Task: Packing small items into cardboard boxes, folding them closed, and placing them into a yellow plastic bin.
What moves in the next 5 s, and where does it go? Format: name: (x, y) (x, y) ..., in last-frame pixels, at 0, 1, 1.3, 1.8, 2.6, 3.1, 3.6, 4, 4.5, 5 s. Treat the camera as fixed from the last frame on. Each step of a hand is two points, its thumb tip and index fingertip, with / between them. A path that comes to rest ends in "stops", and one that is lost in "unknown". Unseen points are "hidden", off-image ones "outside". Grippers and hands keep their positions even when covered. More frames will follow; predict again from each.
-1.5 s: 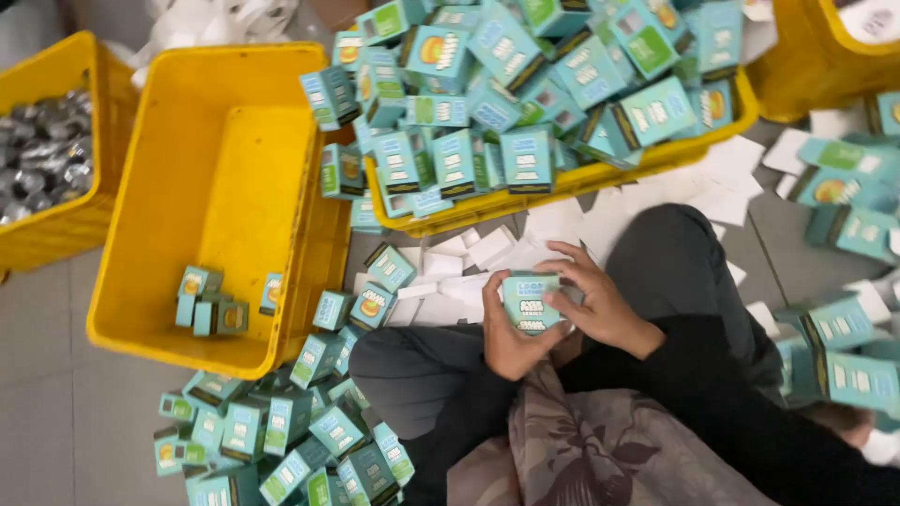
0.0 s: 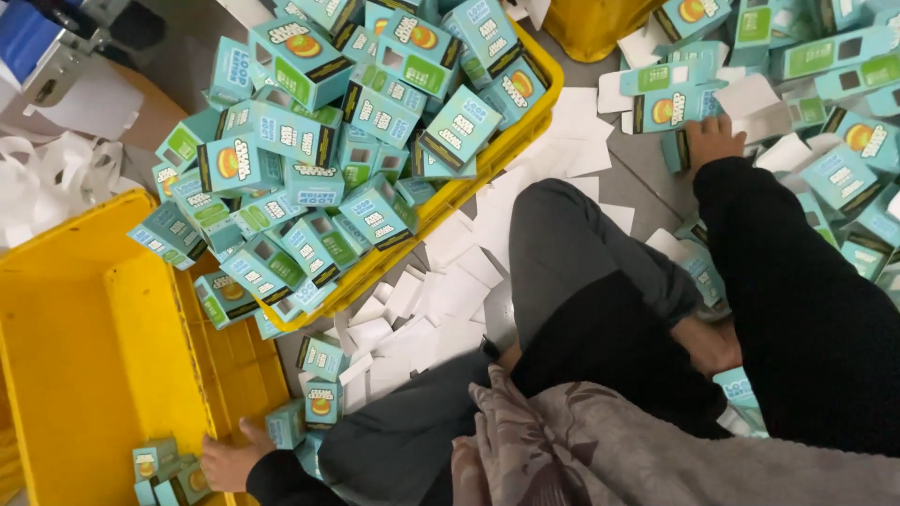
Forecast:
teal carton: (685, 146) (463, 339) (460, 347) (453, 344) (505, 322) (463, 298) (469, 307) (471, 292) (475, 288) (478, 290)
white card insert: hidden hidden (572, 137) (604, 135) (510, 237) (540, 262) (493, 291) (490, 300) (483, 304) hidden
left hand: (240, 419)/(207, 439) (447, 334)/(452, 321) (430, 341)/(453, 321) (441, 344)/(448, 317) (531, 358)/(513, 307) (477, 322)/(448, 280) (480, 322)/(449, 282) (491, 306)/(451, 279) (487, 305)/(453, 280) (490, 302)/(458, 284)
right hand: (692, 164)/(691, 126) (501, 279)/(474, 256) (560, 138)/(585, 126) (620, 134)/(631, 114) (518, 247)/(515, 217) (562, 265)/(560, 219) (502, 313)/(489, 250) (499, 311)/(478, 290) (484, 311)/(462, 313) (493, 298)/(494, 314)

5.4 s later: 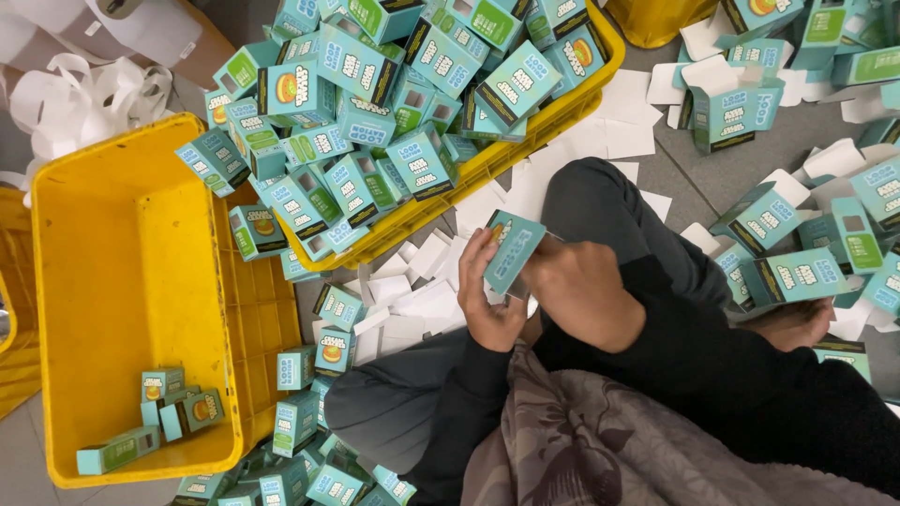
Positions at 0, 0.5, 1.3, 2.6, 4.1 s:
teal carton: (513, 253) (498, 260) (519, 321) (499, 280) (511, 274)
left hand: (517, 265)/(497, 241) (517, 285)/(439, 249) (514, 330)/(490, 300) (532, 299)/(447, 266) (547, 289)/(461, 243)
right hand: (536, 249)/(538, 273) (526, 273)/(515, 254) (522, 308)/(526, 297) (513, 304)/(518, 274) (511, 278)/(494, 251)

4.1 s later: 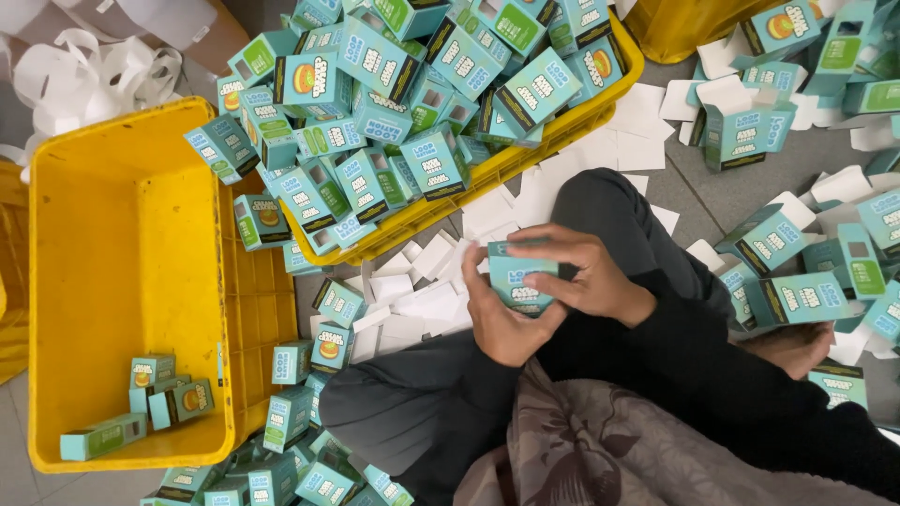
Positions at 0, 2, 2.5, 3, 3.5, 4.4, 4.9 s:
teal carton: (523, 275) hidden (191, 313) stops
teal carton: (745, 132) (745, 130) (576, 221) (539, 251) (537, 260) (533, 262) (569, 255)
white card insert: (664, 219) (664, 219) (664, 219) (664, 219) (674, 202) (623, 223) (627, 230)
right hand: (526, 279)/(510, 252) (717, 160)/(792, 128) (566, 272)/(618, 202) (660, 223)/(668, 192) (673, 208)/(685, 202) (616, 241)/(620, 210) (629, 247)/(617, 219)

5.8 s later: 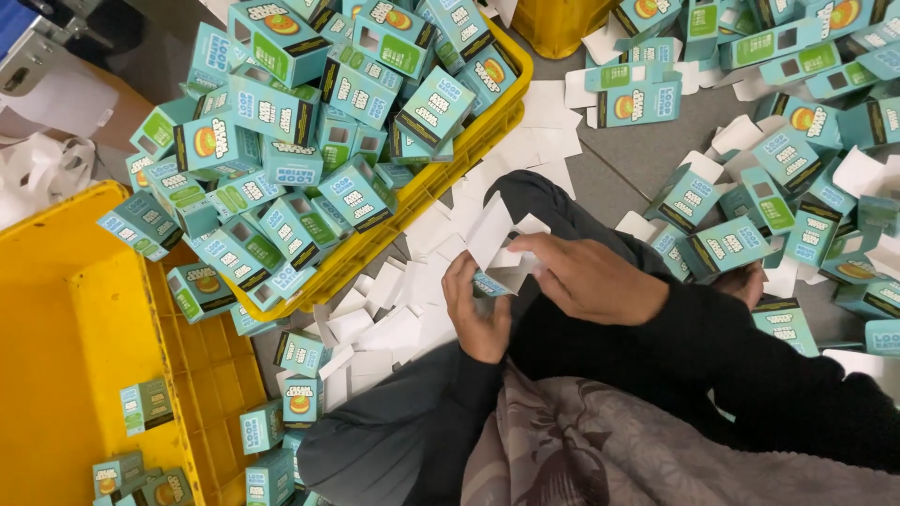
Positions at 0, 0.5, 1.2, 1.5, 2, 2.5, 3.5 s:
teal carton: (502, 267) (500, 278) (480, 299) (476, 308) (460, 279) (451, 274) (435, 289)
white card insert: (515, 259) (504, 286) hidden hidden hidden hidden hidden
left hand: (504, 284)/(482, 258) (504, 282)/(483, 267) (502, 331)/(425, 296) (486, 336)/(439, 300) (449, 299)/(383, 246) (483, 290)/(368, 249) (464, 301)/(356, 268)
right hand: (535, 266)/(508, 246) (506, 276)/(489, 276) (507, 317)/(487, 263) (498, 320)/(480, 290) (472, 287)/(493, 232) (442, 268)/(441, 250) (427, 298)/(403, 278)

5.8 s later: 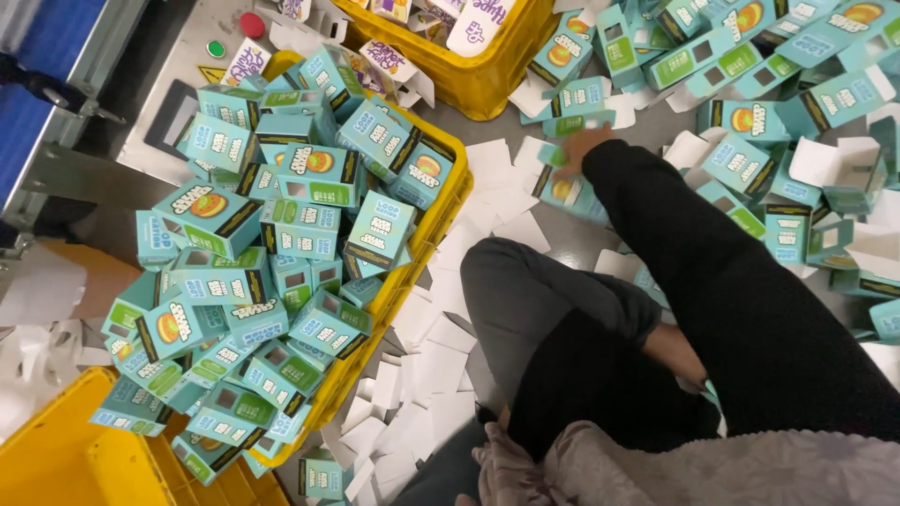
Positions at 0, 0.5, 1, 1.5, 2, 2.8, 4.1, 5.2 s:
teal carton: (561, 55) (555, 85) (537, 165) (428, 440) (427, 449) (413, 434) (462, 416) (458, 417)
flattened teal carton: (574, 186) (563, 220) stops
white card insert: hidden hidden hidden hidden (473, 230) (475, 315) (518, 407) (506, 420)
right hand: (550, 180)/(572, 153) (555, 94)/(531, 65) (534, 202)/(541, 140) (435, 383)/(440, 336) (457, 261)/(453, 238) (461, 307)/(459, 298) (517, 412)/(442, 388) (512, 425)/(464, 406)

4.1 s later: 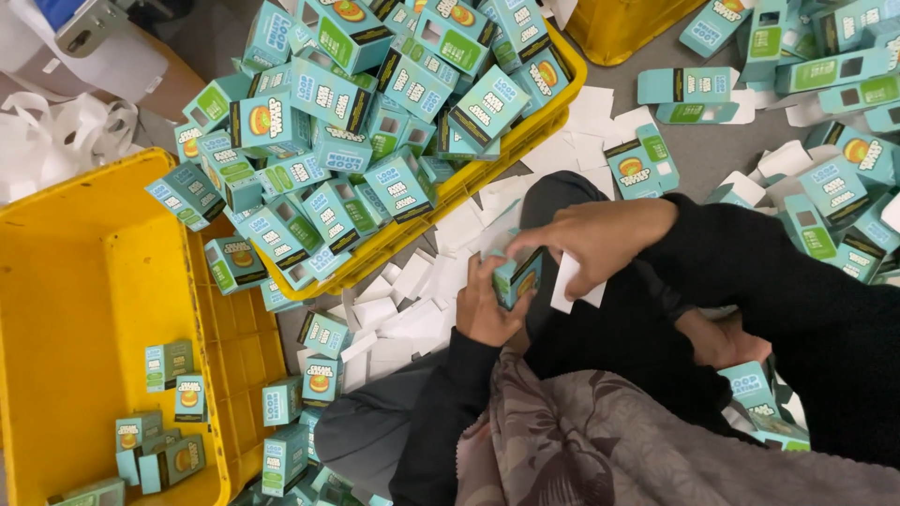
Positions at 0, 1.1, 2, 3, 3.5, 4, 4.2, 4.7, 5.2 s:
teal carton: (516, 278) (514, 276) (483, 263) (483, 258) (474, 264) (469, 272) (470, 272) (478, 287) (491, 303)
white card insert: (577, 282) (564, 287) (551, 217) (498, 270) hidden hidden hidden hidden hidden
left hand: (535, 290)/(503, 259) (520, 294)/(514, 273) (503, 272)/(467, 275) (485, 276)/(473, 295) (482, 276)/(458, 302) (490, 280)/(455, 302) (484, 277)/(455, 290) (499, 287)/(456, 268) (505, 300)/(458, 263)
right hand: (575, 286)/(508, 247) (569, 291)/(526, 265) (551, 206)/(550, 193) (478, 265)/(511, 269) (484, 272)/(514, 285) (475, 274)/(497, 296) (474, 276)/(497, 292) (487, 281)/(468, 239) (491, 277)/(498, 266)

